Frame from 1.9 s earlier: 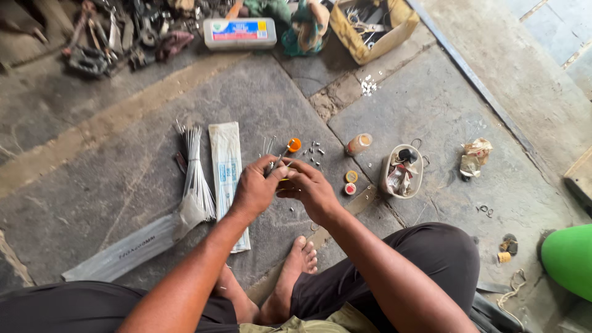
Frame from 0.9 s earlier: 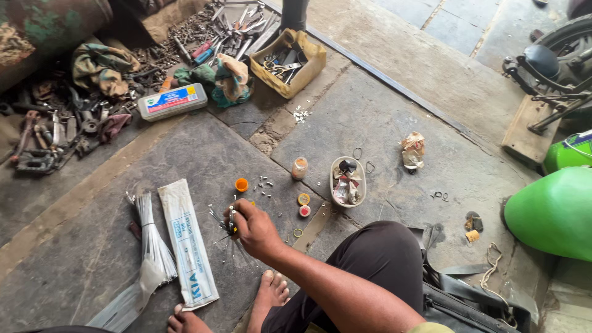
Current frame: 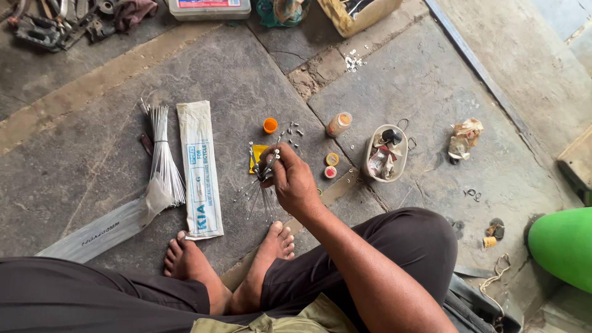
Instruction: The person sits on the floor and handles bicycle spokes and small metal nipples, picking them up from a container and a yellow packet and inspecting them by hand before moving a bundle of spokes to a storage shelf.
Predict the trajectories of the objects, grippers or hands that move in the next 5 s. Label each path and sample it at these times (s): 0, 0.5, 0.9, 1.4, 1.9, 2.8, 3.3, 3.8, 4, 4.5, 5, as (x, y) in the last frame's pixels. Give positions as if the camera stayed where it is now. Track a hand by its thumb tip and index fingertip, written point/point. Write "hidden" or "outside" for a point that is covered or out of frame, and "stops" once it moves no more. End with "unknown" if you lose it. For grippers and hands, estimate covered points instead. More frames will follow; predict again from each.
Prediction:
handful of bicycle spokes: (265, 173) (262, 173) (262, 174) (261, 176) (254, 180) (240, 203) (228, 189) (217, 190) (216, 186) (232, 176) (232, 174)
small metal spoke nipple: hidden hidden hidden hidden hidden hidden hidden hidden (302, 129) (285, 145) (289, 146)
left hand: (180, 253)/(178, 251) (184, 251)/(176, 246) (183, 260)/(170, 250) (195, 265)/(174, 245) (248, 218)/(214, 168) (264, 170)/(261, 172) (255, 170)/(246, 171) (248, 168)/(239, 169) (248, 164)/(240, 166) (260, 157)/(255, 162) (262, 157)/(256, 160)
right hand: (269, 155)/(265, 159) (268, 158)/(263, 159) (267, 158)/(263, 159) (264, 159)/(260, 159) (260, 165)/(254, 164) (273, 158)/(274, 155) (266, 163)/(265, 163) (304, 136)/(303, 130) (301, 133)/(303, 130) (291, 139)/(287, 141) (294, 141)/(292, 143)

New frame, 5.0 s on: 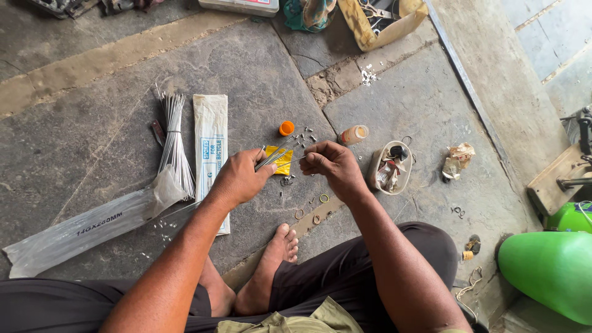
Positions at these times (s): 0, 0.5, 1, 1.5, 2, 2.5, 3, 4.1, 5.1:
handful of bicycle spokes: (236, 181) (236, 182) (233, 185) (217, 192) (217, 188) (236, 180) (238, 179) (237, 186) (225, 188)
small metal spoke nipple: hidden hidden hidden hidden hidden (302, 147) (313, 156) (304, 158) hidden
left hand: (273, 167)/(264, 167) (279, 171)/(269, 168) (278, 173)/(269, 166) (258, 167)/(247, 160) (255, 161)/(245, 164) (273, 161)/(264, 164) (281, 165)/(271, 162) (272, 175)/(263, 177) (264, 167)/(254, 170)
right hand: (312, 154)/(307, 155) (313, 150)/(324, 179) (310, 154)/(314, 174) (304, 169)/(310, 168) (304, 132)/(303, 130) (311, 143)/(306, 145) (321, 153)/(318, 158) (301, 161)/(304, 169) (314, 128)/(314, 127)

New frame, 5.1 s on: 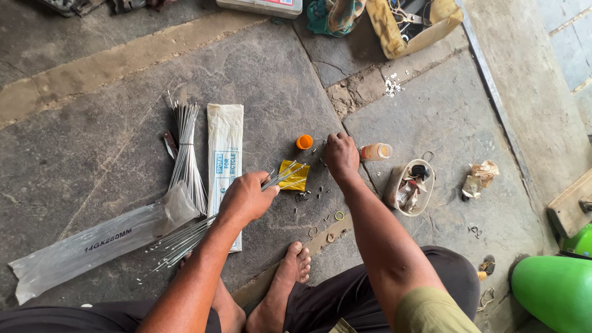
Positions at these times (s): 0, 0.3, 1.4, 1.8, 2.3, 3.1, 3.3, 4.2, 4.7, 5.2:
handful of bicycle spokes: (235, 207) (245, 199) (251, 205) (249, 205) (249, 205) (247, 206) (247, 207) (237, 205) (238, 204) (252, 199)
small metal spoke nipple: hidden (319, 153) (334, 185) (341, 174) (341, 176) (332, 177) (328, 176) (318, 186) hidden hidden
left hand: (278, 188)/(267, 189) (287, 181)/(276, 179) (303, 192)/(290, 188) (303, 195)/(291, 187) (301, 195)/(290, 185) (297, 196)/(285, 188) (297, 196)/(285, 187) (279, 185)/(268, 183) (282, 184)/(270, 182) (297, 186)/(287, 183)
right hand: (330, 143)/(330, 143) (324, 156)/(320, 149) (346, 185)/(339, 182) (343, 175)/(344, 203) (341, 178)/(342, 197) (330, 177)/(337, 202) (329, 175)/(335, 201) (322, 185)/(325, 183) (338, 154)/(338, 153) (338, 175)/(332, 171)

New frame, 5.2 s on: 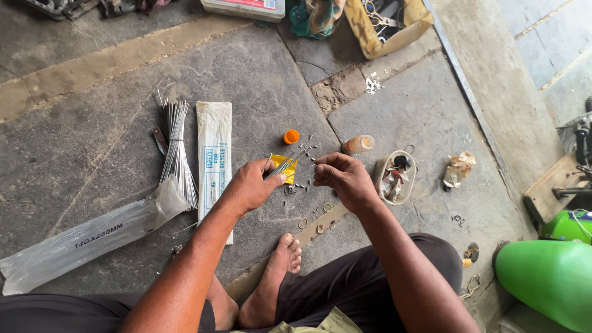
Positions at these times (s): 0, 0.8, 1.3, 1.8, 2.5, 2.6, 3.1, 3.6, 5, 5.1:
handful of bicycle spokes: (241, 193) (243, 197) (238, 199) (238, 200) (239, 201) (239, 201) (240, 202) (243, 200) (271, 191) (279, 185)
left hand: (283, 178)/(274, 177) (287, 183)/(275, 180) (287, 184)/(276, 176) (287, 186)/(276, 177) (289, 186)/(277, 178) (290, 187)/(277, 181) (289, 188)/(276, 183) (289, 188)/(275, 185) (288, 184)/(282, 173) (296, 186)/(292, 175)
right hand: (321, 165)/(316, 162) (323, 172)/(320, 172) (323, 168)/(316, 160) (322, 166)/(311, 161) (322, 172)/(314, 161) (320, 173)/(312, 161) (322, 170)/(313, 160) (321, 173)/(311, 165) (311, 168)/(303, 163) (308, 169)/(303, 170)

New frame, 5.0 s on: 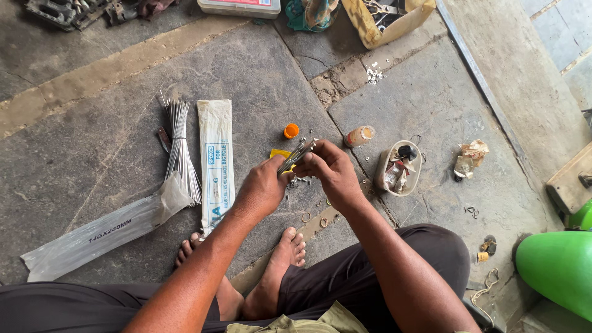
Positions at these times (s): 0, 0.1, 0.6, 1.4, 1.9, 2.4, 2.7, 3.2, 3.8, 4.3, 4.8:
handful of bicycle spokes: (273, 179) (280, 173) (288, 171) (282, 179) (263, 187) (226, 193) (232, 187) (241, 181) (251, 188) stops
small metal spoke nipple: hidden hidden hidden hidden hidden hidden hidden (298, 148) (308, 167) (318, 173) hidden
left hand: (289, 173)/(284, 163) (297, 174)/(293, 164) (292, 181)/(294, 162) (303, 171)/(305, 177) (288, 167)/(282, 169) (263, 173)/(253, 170) (267, 167)/(256, 167) (277, 160)/(266, 163) (292, 170)/(281, 173) (298, 176)/(286, 172) (295, 175)/(282, 173)
right hand: (310, 155)/(303, 151) (306, 157)/(302, 158) (293, 177)/(293, 163) (308, 159)/(314, 156) (304, 162)/(307, 163) (321, 145)/(319, 139) (320, 142)/(320, 141) (306, 146)/(300, 147) (316, 164)/(311, 164) (330, 164)/(326, 168) (316, 171)/(316, 169)

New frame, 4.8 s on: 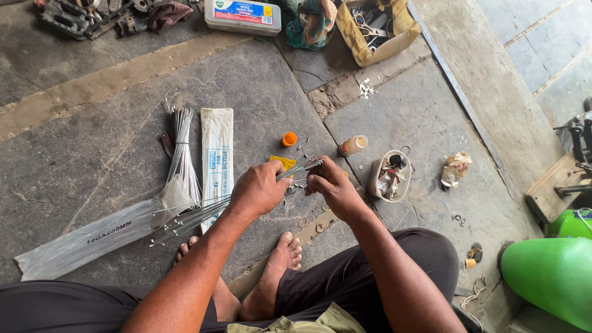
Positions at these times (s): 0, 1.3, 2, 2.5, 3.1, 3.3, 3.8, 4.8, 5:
handful of bicycle spokes: (245, 196) (233, 207) (231, 205) (229, 204) (232, 197) (236, 194) (252, 197) stops
small metal spoke nipple: hidden hidden hidden hidden hidden (300, 145) (307, 175) (314, 177) (317, 179)
left hand: (291, 180)/(277, 179) (272, 191)/(262, 192) (271, 186)/(261, 185) (264, 181)/(253, 183) (267, 173)/(256, 178) (269, 172)/(257, 175) (289, 180)/(276, 183) (297, 185)/(285, 182) (297, 185)/(285, 181)
right hand: (311, 176)/(310, 175) (288, 192)/(291, 189) (286, 188)/(285, 179) (305, 196)/(301, 191) (311, 150)/(311, 149) (305, 149)/(302, 144) (315, 171)/(311, 171) (315, 174)/(318, 194) (320, 172)/(316, 185)

